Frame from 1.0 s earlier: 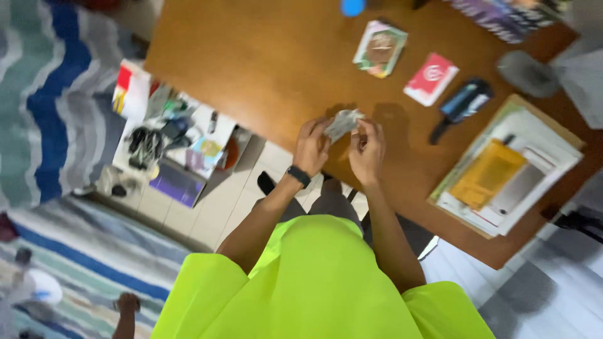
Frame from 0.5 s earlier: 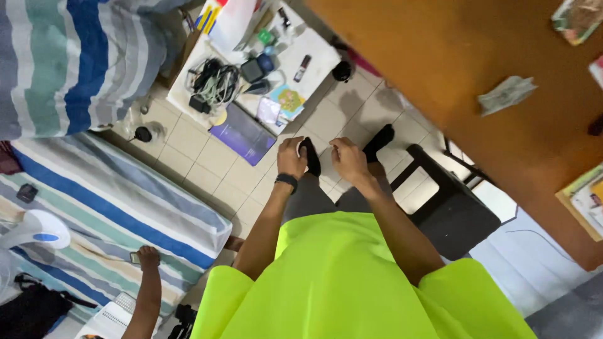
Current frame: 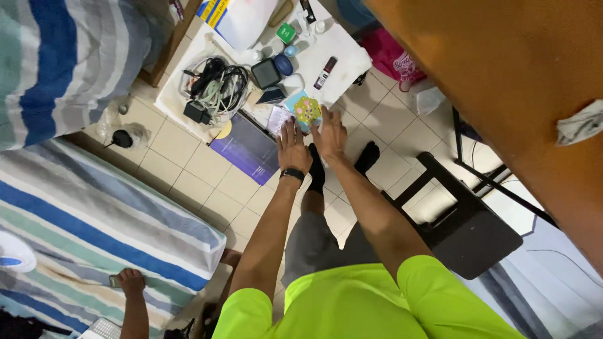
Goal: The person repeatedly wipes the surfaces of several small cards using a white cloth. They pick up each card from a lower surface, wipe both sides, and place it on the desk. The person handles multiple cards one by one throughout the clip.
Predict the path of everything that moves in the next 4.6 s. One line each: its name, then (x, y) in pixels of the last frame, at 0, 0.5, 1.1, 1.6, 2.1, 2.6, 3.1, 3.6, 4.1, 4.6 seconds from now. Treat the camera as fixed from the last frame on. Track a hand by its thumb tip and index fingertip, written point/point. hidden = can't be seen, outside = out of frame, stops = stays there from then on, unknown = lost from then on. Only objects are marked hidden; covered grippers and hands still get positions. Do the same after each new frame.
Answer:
crumpled white cloth: (582, 123) (582, 123) (582, 123) (579, 130) outside outside outside outside outside outside
yellow-green paw-shaped card: (307, 110) (304, 111) (394, 166) (524, 171) outside outside outside outside outside outside
left hand: (306, 148)/(298, 126) (302, 143)/(295, 123) (399, 162)/(395, 157) (525, 167)/(525, 158) outside outside outside outside outside outside
right hand: (310, 124)/(322, 107) (310, 112)/(314, 106) (439, 170)/(444, 165) outside outside outside outside outside outside outside

